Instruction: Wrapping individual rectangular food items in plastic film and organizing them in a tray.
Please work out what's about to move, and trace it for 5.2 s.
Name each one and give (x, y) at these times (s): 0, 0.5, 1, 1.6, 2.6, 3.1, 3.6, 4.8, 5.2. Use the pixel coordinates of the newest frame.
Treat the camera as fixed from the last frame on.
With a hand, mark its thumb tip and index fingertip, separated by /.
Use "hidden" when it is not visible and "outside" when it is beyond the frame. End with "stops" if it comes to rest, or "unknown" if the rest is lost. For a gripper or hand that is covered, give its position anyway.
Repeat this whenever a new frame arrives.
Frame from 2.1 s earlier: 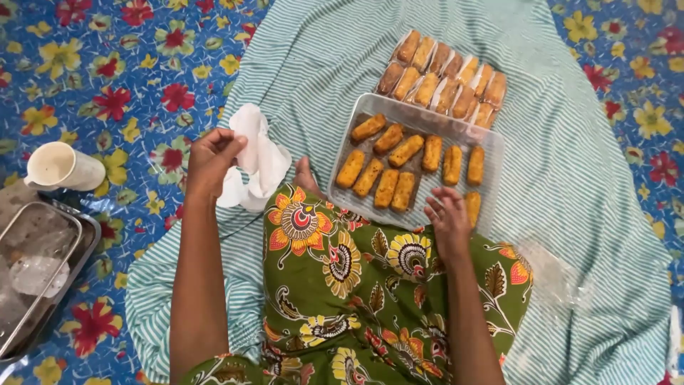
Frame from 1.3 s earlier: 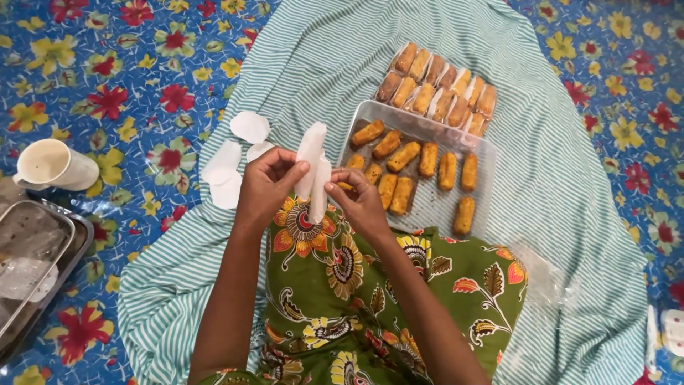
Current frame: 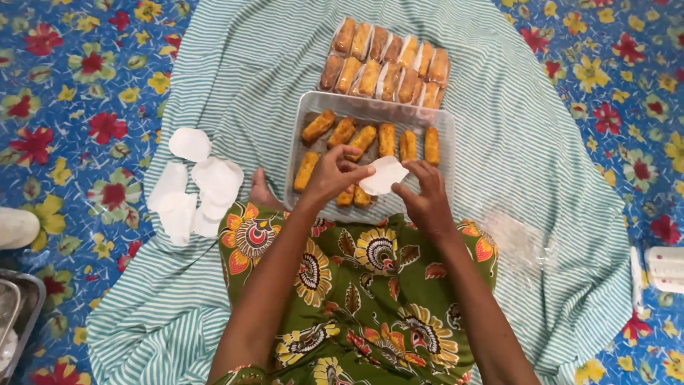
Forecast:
white paper liner: (383, 175) (384, 173) (401, 199) (390, 189) stops
golden rectangular cake: (362, 196) (362, 196) (362, 196) (362, 196) (362, 196) (363, 182) (364, 179) (368, 189) (389, 179)
left hand: (373, 172)/(360, 156) (367, 177)/(366, 165) (390, 191)/(391, 188) (376, 162)/(377, 136) (341, 189)/(337, 187) (358, 204)/(355, 195) (359, 198)/(358, 199) (367, 215)/(358, 189) (381, 195)/(377, 173)
right hand: (394, 187)/(395, 187) (417, 174)/(427, 164) (450, 170)/(453, 165) (442, 171)/(446, 168) (379, 173)/(377, 164) (368, 170)/(363, 163) (364, 173)/(360, 167) (374, 187)/(374, 171) (406, 175)/(411, 165)

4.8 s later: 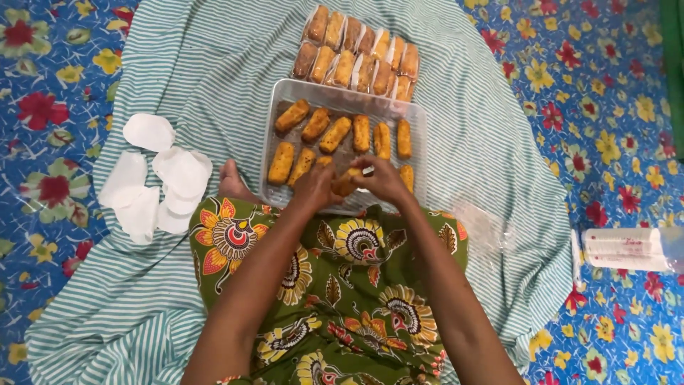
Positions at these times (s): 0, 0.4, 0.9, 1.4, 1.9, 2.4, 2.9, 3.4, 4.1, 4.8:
white paper liner: (368, 172) (368, 172) (368, 172) (382, 170) stops
golden rectangular cake: (346, 182) (367, 172) (377, 182) stops
left hand: (344, 207)/(334, 181) (358, 188)/(354, 166) (367, 194)/(363, 179) (363, 197)/(360, 184) (364, 192)/(359, 180) (364, 190)/(358, 180) (361, 183)/(361, 165) (341, 180)/(330, 189) (341, 164)/(354, 157) (319, 156)/(366, 153)
right hand: (352, 179)/(352, 163) (383, 167)/(387, 158) (391, 181)/(393, 176) (388, 183)/(388, 181) (390, 186)/(388, 175) (382, 200)/(386, 175) (392, 183)/(398, 169) (396, 174)/(401, 158) (311, 187)/(343, 150) (336, 157)/(332, 140)

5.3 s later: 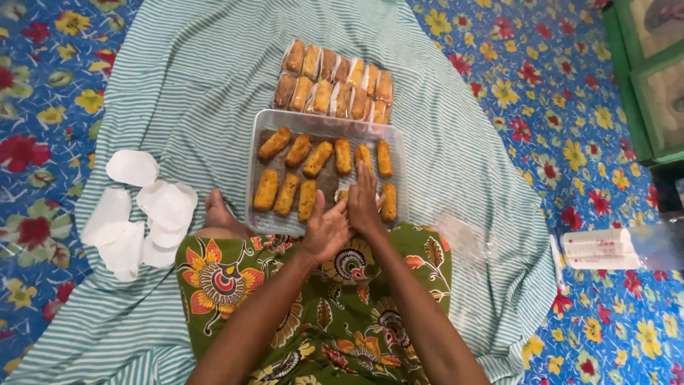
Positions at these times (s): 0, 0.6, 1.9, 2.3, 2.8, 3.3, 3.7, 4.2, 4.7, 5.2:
bunch of clear plastic bags: (464, 236) (464, 236) (464, 236) (464, 236) (464, 236) (458, 238) (457, 239) (483, 210) (382, 228) (353, 240)
left hand: (315, 189)/(364, 187) (280, 174)/(312, 157) (273, 181)/(315, 163) (279, 172)/(322, 152) (338, 204)/(328, 161) (333, 204)/(332, 200) (334, 207)/(335, 204) (353, 206)/(352, 201) (345, 195)/(358, 195) (356, 219)/(357, 211)
right hand: (352, 189)/(358, 163) (271, 239)/(294, 195) (266, 195)/(270, 159) (304, 181)/(298, 156) (453, 185)/(463, 167) (478, 256)/(494, 251) (489, 245)/(495, 243) (525, 220)/(531, 221) (425, 202)/(430, 199) (380, 210)/(384, 210)

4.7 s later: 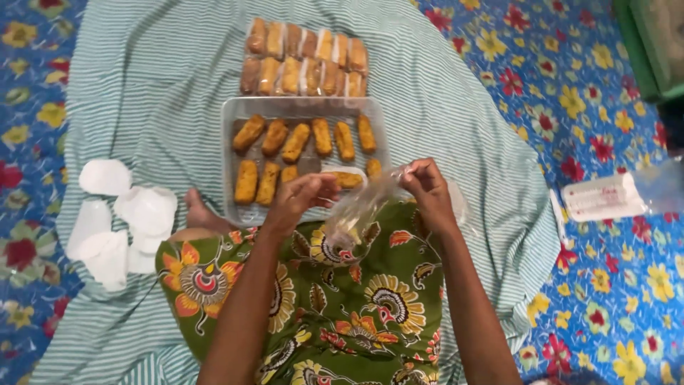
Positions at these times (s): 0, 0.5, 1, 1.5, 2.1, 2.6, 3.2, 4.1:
bunch of clear plastic bags: (363, 209) (332, 225) (412, 166) (440, 202) stops
clear plastic bag: hidden (326, 233) (308, 185) (312, 190) (336, 199) (336, 208) (330, 203) (331, 213)
left hand: (318, 179)/(334, 177) (334, 202)/(335, 194) (287, 166)/(286, 167) (296, 168)/(294, 165) (326, 181)/(320, 179) (312, 164)/(320, 166) (315, 173)/(311, 168) (310, 178)/(306, 187)
right hand: (405, 176)/(410, 172) (356, 191)/(360, 190) (452, 169)/(458, 167) (479, 192)/(502, 194) (355, 167)/(351, 158) (347, 178)/(346, 176) (340, 181)/(341, 179) (339, 190)/(341, 190)

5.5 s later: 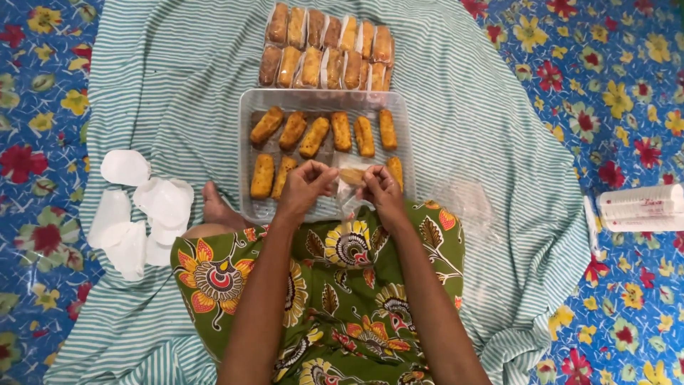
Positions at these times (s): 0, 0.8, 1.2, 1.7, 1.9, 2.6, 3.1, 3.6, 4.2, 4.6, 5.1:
clear plastic bag: (348, 198) (346, 198) (349, 173) (366, 167) (369, 164) (372, 160) (357, 171) (364, 176) (370, 171) (377, 174) (382, 175)
left hand: (339, 170)/(331, 174) (328, 168)/(329, 170) (334, 184)/(333, 179) (357, 215)/(351, 186) (356, 204)/(352, 185) (343, 184)/(338, 164) (338, 174)/(336, 168) (336, 186)/(336, 181) (340, 183)/(336, 177) (349, 186)/(344, 176) (366, 194)/(347, 194)
right hand: (369, 175)/(368, 176) (352, 191)/(355, 187) (353, 192)/(357, 186) (375, 176)/(380, 174) (378, 172)/(381, 172) (377, 172)/(381, 170) (364, 179)/(367, 176) (405, 166)/(393, 151) (400, 173)/(388, 150) (420, 172)/(399, 147) (406, 167)/(410, 146)

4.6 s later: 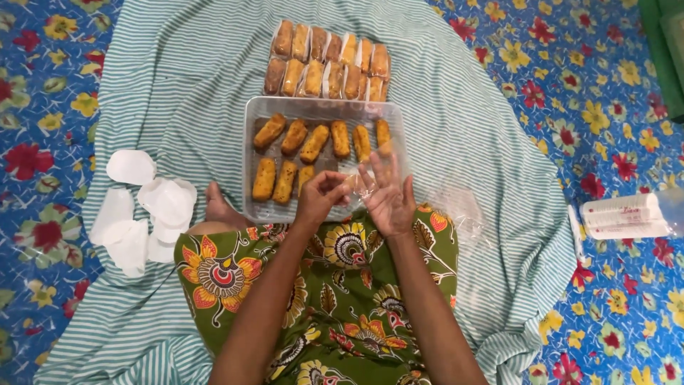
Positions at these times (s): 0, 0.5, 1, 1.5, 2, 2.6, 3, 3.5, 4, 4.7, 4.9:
clear plastic bag: (374, 175) (379, 178) (383, 179) (384, 181) (382, 184) (391, 183) (395, 176) (403, 171) (404, 182) (457, 172) (458, 175)
left hand: (348, 187)/(343, 178) (363, 195)/(345, 195) (363, 202)/(362, 189) (367, 211)/(362, 180) (372, 212)/(373, 204) (371, 208)/(374, 190) (368, 210)/(376, 184) (368, 206)/(373, 178) (378, 217)/(380, 186) (351, 195)/(351, 170) (356, 201)/(355, 170)
right hand: (414, 174)/(395, 151) (401, 170)/(405, 151) (403, 170)/(403, 153) (412, 173)/(395, 161) (402, 173)/(388, 163) (435, 173)/(403, 157) (412, 168)/(416, 150) (455, 177)/(412, 156) (400, 173)/(387, 167) (460, 160)/(443, 155) (458, 164)/(440, 159)

